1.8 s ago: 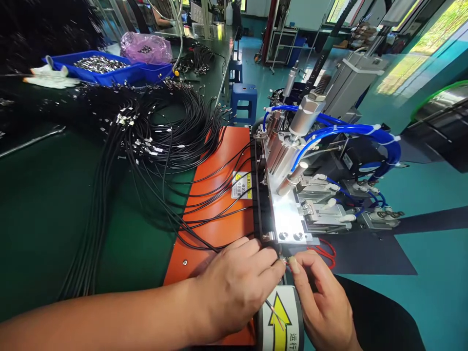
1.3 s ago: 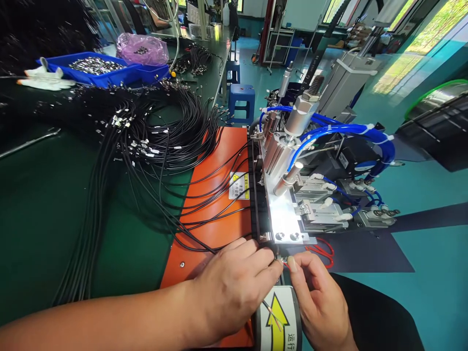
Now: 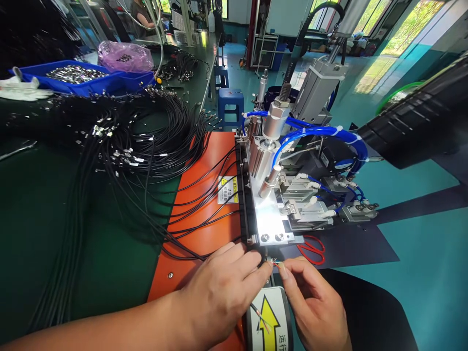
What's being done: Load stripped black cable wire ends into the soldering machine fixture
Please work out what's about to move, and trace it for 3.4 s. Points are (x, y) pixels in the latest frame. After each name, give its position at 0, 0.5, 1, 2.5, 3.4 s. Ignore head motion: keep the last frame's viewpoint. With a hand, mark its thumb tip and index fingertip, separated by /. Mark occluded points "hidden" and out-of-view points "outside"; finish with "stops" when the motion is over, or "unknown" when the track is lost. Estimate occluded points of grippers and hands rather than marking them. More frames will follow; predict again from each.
left hand: (258, 280)/(272, 269) (257, 279)/(273, 269) (257, 281)/(274, 268) (254, 271)/(270, 269) (254, 278)/(270, 269)
right hand: (282, 273)/(279, 280) (283, 271)/(276, 273) (281, 270)/(278, 277) (282, 264)/(273, 263) (278, 257)/(276, 273)

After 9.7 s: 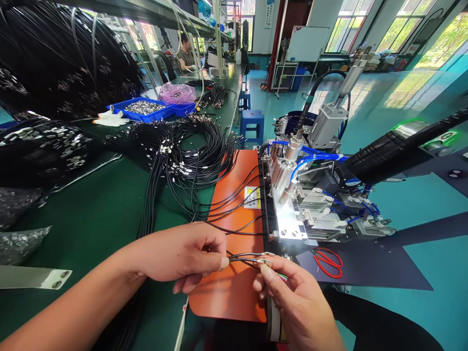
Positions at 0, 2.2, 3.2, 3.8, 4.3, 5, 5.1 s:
black cable with stripped end: (238, 259) hidden (229, 241) stops
left hand: (229, 270)/(216, 271) (259, 189)/(262, 191) (286, 271)/(280, 278) (285, 269)/(278, 277) stops

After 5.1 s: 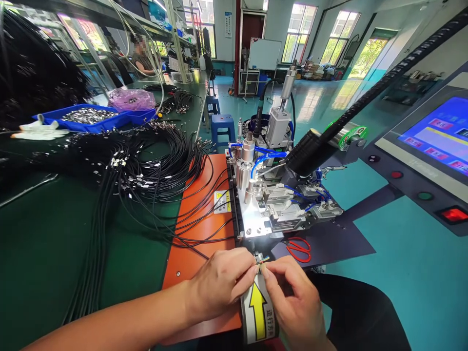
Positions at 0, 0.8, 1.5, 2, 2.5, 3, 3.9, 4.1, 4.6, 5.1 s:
left hand: (256, 268)/(249, 280) (257, 271)/(249, 282) (257, 271)/(249, 281) (249, 265)/(253, 270) (246, 261)/(252, 268) (245, 263)/(252, 267) (241, 274)/(252, 260) (241, 273)/(252, 266) stops
right hand: (268, 270)/(264, 274) (270, 256)/(273, 275) (268, 255)/(272, 272) (267, 250)/(266, 264) (265, 250)/(265, 261) (266, 250)/(264, 262) (269, 254)/(267, 263) (265, 262)/(265, 273) (268, 258)/(268, 269) (268, 253)/(263, 258)

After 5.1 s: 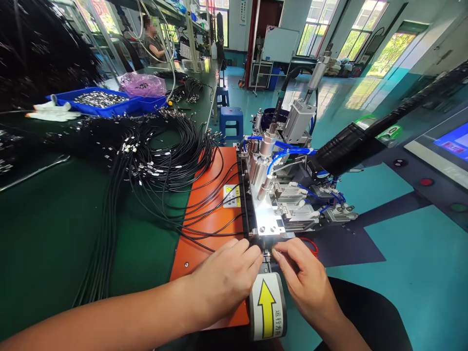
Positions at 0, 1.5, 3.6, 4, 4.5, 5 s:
bunch of stripped black cables: (107, 229) (107, 229) (117, 232) (115, 244) (223, 282) (208, 234)
left hand: (252, 270)/(259, 266) (239, 264)/(242, 273) (130, 223)/(119, 219) (134, 204)/(131, 209) (169, 253)/(186, 224) (260, 276)/(265, 273)

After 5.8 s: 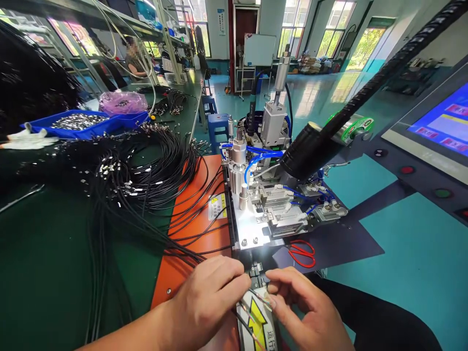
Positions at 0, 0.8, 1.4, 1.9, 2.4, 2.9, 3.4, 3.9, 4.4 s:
left hand: (239, 289)/(251, 290) (247, 291)/(247, 294) (244, 288)/(245, 296) (244, 286)/(246, 294) (245, 291)/(247, 296) (248, 290)/(245, 296) (240, 283)/(249, 287) (243, 279)/(253, 278) (243, 279)/(252, 280)
right hand: (270, 295)/(263, 281) (272, 293)/(268, 277) (265, 283)/(263, 280) (260, 281)/(261, 291) (269, 278)/(266, 283) (266, 267)/(270, 286) (265, 261)/(267, 278) stops

